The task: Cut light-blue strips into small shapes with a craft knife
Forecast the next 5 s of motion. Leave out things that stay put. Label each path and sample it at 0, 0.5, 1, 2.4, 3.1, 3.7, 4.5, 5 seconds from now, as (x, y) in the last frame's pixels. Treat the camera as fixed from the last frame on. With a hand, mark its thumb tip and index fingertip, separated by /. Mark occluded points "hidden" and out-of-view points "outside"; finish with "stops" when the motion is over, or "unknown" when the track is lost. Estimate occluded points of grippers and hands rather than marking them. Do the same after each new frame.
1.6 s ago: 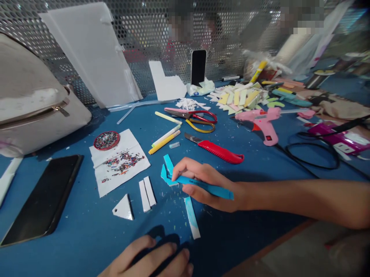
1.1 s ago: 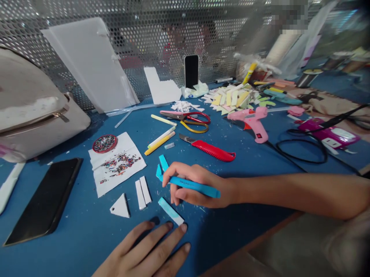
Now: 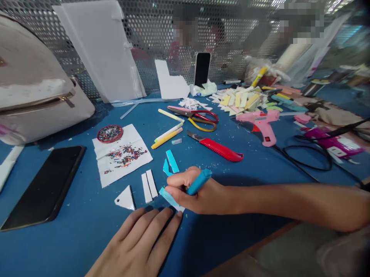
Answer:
light-blue and white strip: (172, 200) (170, 200) (172, 201) (165, 193) (173, 200) (173, 200) (173, 200) (170, 198)
left hand: (173, 259)/(181, 219) (167, 254)/(178, 223) (165, 251)/(178, 224) (166, 252)/(179, 222) (167, 255)/(180, 222) (165, 249)/(179, 222) (166, 256)/(179, 222) (174, 275)/(180, 222)

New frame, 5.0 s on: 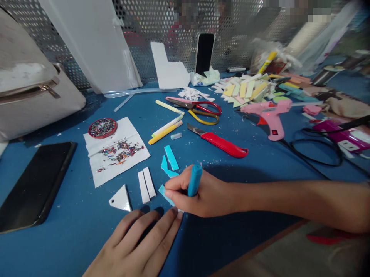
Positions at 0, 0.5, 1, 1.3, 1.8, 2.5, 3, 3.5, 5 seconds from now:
blue marker pen: (194, 185) (198, 183) (198, 185) (197, 188) (194, 191) (197, 185) (198, 192) (194, 186) (206, 186)
left hand: outside/(179, 223) outside/(180, 223) outside/(186, 216) (167, 248)/(185, 217) (163, 246)/(185, 219) (166, 246)/(184, 218) (162, 242)/(184, 218) (165, 245)/(183, 216) outside/(186, 219)

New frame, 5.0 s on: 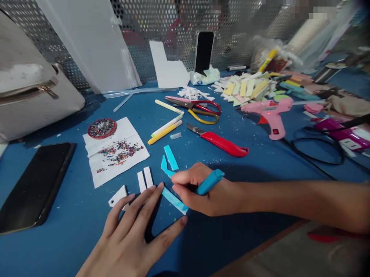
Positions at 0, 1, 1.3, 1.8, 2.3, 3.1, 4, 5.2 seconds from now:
blue marker pen: (206, 186) (203, 185) (203, 184) (201, 181) (202, 181) (199, 181) (200, 183) (196, 182)
left hand: outside/(186, 219) outside/(185, 220) outside/(185, 219) outside/(185, 220) (174, 259)/(186, 219) (173, 258)/(186, 219) outside/(185, 219) outside/(185, 219)
right hand: (175, 192)/(196, 197) (171, 191)/(193, 193) (170, 190)/(193, 193) (168, 191)/(192, 194) (168, 189)/(192, 194) (167, 186)/(189, 191) (166, 190)/(189, 191) (165, 196)/(187, 194)

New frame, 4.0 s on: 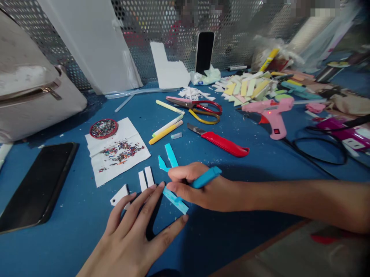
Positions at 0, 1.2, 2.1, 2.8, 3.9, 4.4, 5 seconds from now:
left hand: outside/(186, 218) outside/(186, 218) outside/(187, 219) outside/(194, 212) (182, 271)/(192, 212) stops

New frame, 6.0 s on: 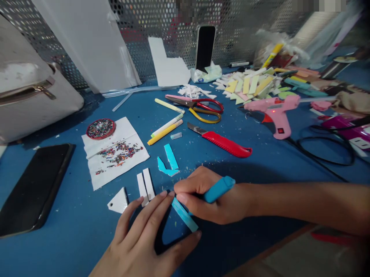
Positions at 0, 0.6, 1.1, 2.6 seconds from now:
left hand: (178, 261)/(202, 237) (174, 242)/(201, 233) stops
right hand: (177, 201)/(199, 205) (177, 199)/(198, 202) (177, 194)/(198, 200) (177, 193)/(200, 199)

